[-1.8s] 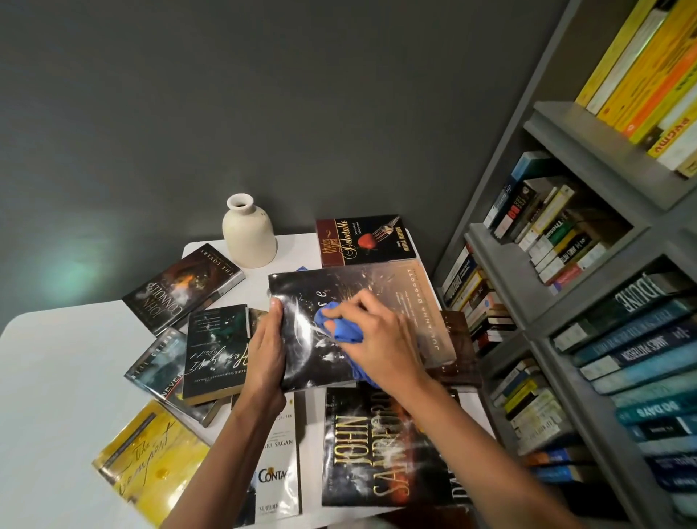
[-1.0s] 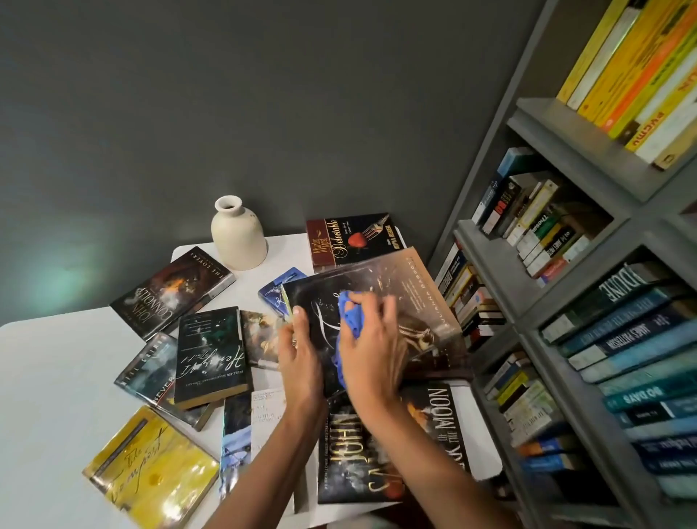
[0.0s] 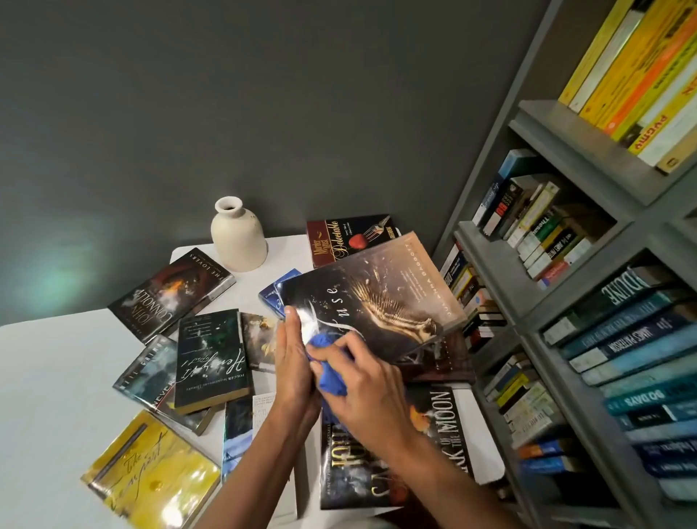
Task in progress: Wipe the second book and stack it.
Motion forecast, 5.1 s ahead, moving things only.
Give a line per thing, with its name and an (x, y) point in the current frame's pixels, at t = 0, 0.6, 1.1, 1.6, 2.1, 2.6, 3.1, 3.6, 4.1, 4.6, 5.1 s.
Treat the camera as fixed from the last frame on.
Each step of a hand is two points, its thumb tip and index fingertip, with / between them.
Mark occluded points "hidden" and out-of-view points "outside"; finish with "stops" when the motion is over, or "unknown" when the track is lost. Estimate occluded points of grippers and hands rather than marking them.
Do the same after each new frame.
black and tan paperback book "Fuse": (371, 307) (360, 317) (376, 337) (386, 338) (388, 336) (382, 320) (372, 327) (355, 313) (355, 315) (354, 327) (321, 316)
blue cleaning cloth: (328, 369) (407, 326) (392, 301) (341, 299) (318, 314) (309, 364) (375, 300) (448, 314) (472, 343) (467, 335) (426, 355)
left hand: (290, 299)/(304, 304) (285, 304)/(307, 308) (297, 310)/(317, 318) (308, 309)/(323, 315) (300, 308)/(322, 303) (295, 331)/(315, 333) (307, 306)/(310, 314) (279, 299)/(289, 309) (266, 290)/(284, 286) (272, 281)/(311, 302) (263, 292)/(271, 295)
right hand: (310, 374)/(305, 354) (391, 328)/(393, 304) (381, 305)/(384, 275) (331, 312)/(332, 277) (308, 310)/(304, 282) (296, 346)/(298, 335) (365, 298)/(371, 273) (451, 286)/(452, 280) (426, 328)/(420, 309) (426, 349)/(428, 311) (410, 364)/(398, 328)

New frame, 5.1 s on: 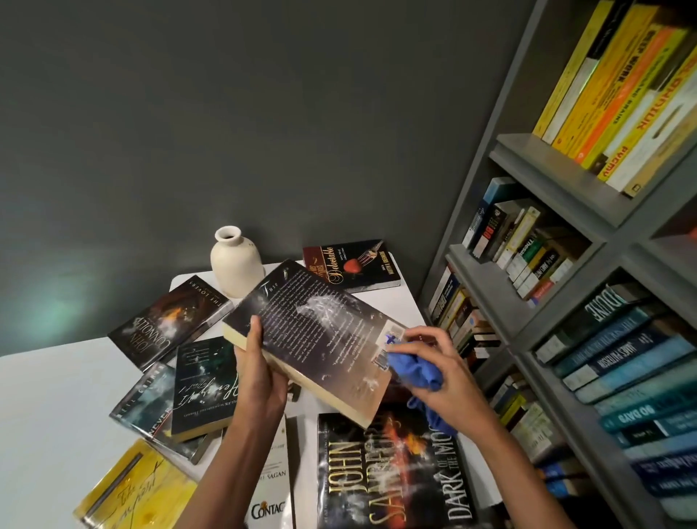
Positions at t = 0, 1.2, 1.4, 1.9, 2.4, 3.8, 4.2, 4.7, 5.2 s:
black and tan paperback book "Fuse": (316, 338) (322, 331) (323, 327) (328, 331) (333, 338) (349, 350) (348, 354) (348, 357) (356, 362)
blue cleaning cloth: (417, 373) (395, 342) (362, 344) (359, 365) (390, 340) (332, 309) (316, 300) (311, 301) (323, 312)
left hand: (260, 316)/(268, 319) (251, 299)/(274, 296) (259, 289)/(278, 291) (264, 292)/(283, 296) (268, 296)/(282, 299) (284, 289)/(302, 290) (285, 290)/(302, 290) (286, 282)/(309, 290) (294, 293)/(334, 302)
right hand: (403, 383)/(389, 347) (379, 339)/(387, 326) (351, 339)/(360, 328) (348, 359)/(352, 347) (377, 330)/(385, 326) (321, 305)/(324, 287) (307, 299)/(309, 276) (298, 301)/(291, 279) (309, 311)/(301, 297)

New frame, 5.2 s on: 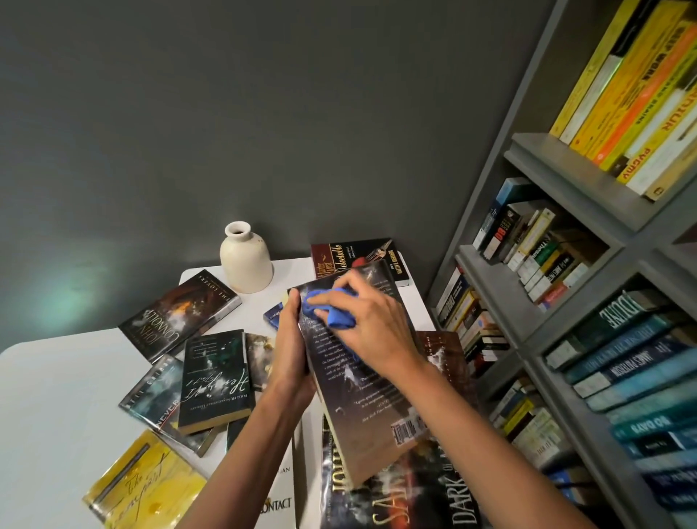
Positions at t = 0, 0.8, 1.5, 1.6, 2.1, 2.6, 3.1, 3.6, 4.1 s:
black and tan paperback book "Fuse": (363, 362) (333, 338) (357, 356) (357, 359) (337, 332) (350, 351) (337, 344) (338, 324) (349, 314)
blue cleaning cloth: (331, 311) (391, 356) (375, 276) (345, 281) (400, 334) (403, 311) (427, 364) (408, 334) (425, 333)
left hand: (303, 290)/(343, 301) (261, 287)/(298, 287) (295, 289)/(328, 296) (302, 281)/(321, 291) (261, 283)/(291, 284) (273, 288)/(314, 291) (264, 290)/(309, 309) (241, 290)/(304, 328) (308, 316)/(319, 308)
right hand: (318, 310)/(310, 295) (376, 349)/(376, 334) (367, 267)/(373, 256) (332, 280)/(339, 264) (399, 311)/(400, 312) (370, 284)/(373, 282) (391, 374)/(383, 346) (386, 356)/(390, 308) (402, 332)/(412, 310)

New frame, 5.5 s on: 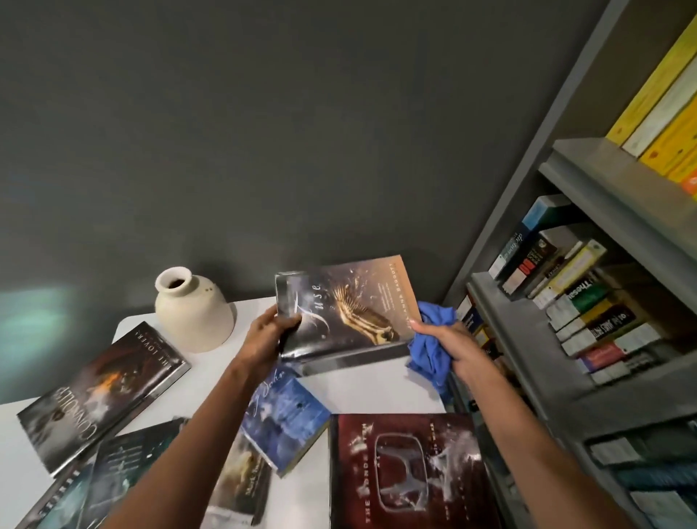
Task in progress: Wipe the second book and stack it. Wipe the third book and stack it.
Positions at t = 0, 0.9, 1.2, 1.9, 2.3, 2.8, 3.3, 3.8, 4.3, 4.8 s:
blue cleaning cloth: (431, 347) (425, 343) (417, 327) (417, 332) (442, 390) outside outside outside outside outside
left hand: (299, 323)/(302, 314) (316, 351)/(289, 305) (306, 340)/(285, 299) (299, 343)/(285, 301) (288, 424)/(278, 385) outside outside outside outside outside
right hand: (405, 325)/(412, 326) (403, 337)/(413, 330) (401, 324)/(413, 318) (407, 329)/(413, 322) (418, 375)/(437, 363) outside outside outside outside outside

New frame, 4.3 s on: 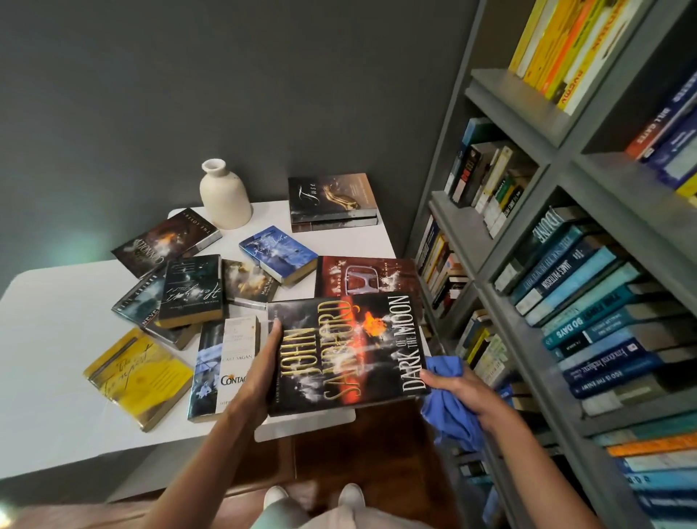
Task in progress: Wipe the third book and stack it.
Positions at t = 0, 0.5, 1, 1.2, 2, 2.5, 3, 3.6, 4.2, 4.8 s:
blue cleaning cloth: (450, 404) (430, 342) (377, 320) (412, 321) (412, 302) (383, 301) (359, 320) (399, 315) (322, 303) (352, 303)
John Sandford hardcover "Dark of the Moon": (346, 352) (333, 345) (340, 333) (341, 336) (353, 339) (361, 336) (366, 339) stops
left hand: (285, 325)/(312, 342) (257, 318)/(268, 324) (270, 300)/(282, 305) (272, 299)/(284, 304) (285, 308)/(292, 304) (298, 310)/(307, 311) (300, 303)/(313, 304) (297, 308)/(308, 312) (303, 307)/(315, 315) (296, 306)/(315, 314)
right hand: (418, 378)/(418, 373) (427, 304)/(435, 305) (375, 337)/(373, 307) (405, 321)/(408, 299) (408, 302)/(407, 278) (383, 307)/(373, 280) (359, 328)/(339, 308) (397, 317)/(381, 294) (325, 308)/(308, 289) (355, 300)/(333, 290)

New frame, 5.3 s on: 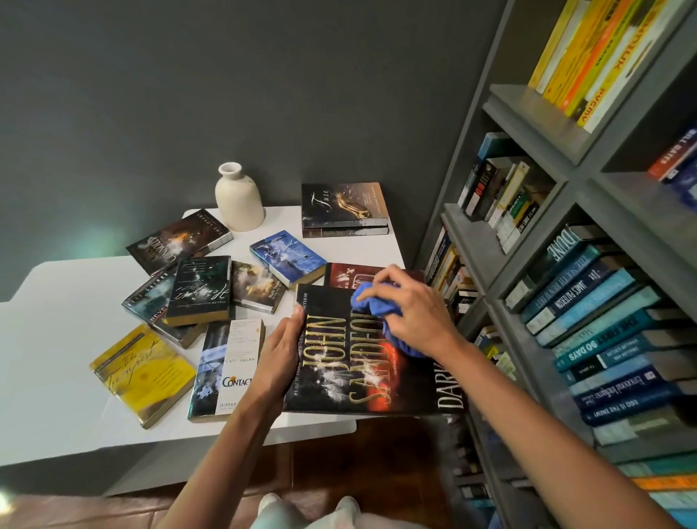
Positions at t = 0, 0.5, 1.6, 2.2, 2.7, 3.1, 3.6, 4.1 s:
blue cleaning cloth: (379, 309) (377, 314) (393, 337) (424, 301) (364, 325) (375, 330) (338, 353) (335, 367)
John Sandford hardcover "Dark of the Moon": (372, 349) (371, 339) (356, 342) (355, 339) (370, 333) (371, 332) (371, 327) (368, 324)
left hand: (306, 310)/(324, 315) (293, 301)/(308, 299) (284, 311)/(297, 318) (286, 310)/(297, 316) (295, 301)/(316, 303) (298, 301)/(320, 305) (292, 299)/(315, 299) (287, 300)/(311, 303)
right hand: (382, 309)/(361, 297) (382, 319)/(360, 301) (391, 344)/(379, 314) (422, 297)/(420, 274) (370, 321)/(345, 307) (385, 329)/(352, 322) (348, 360)/(313, 349) (348, 366)/(310, 366)

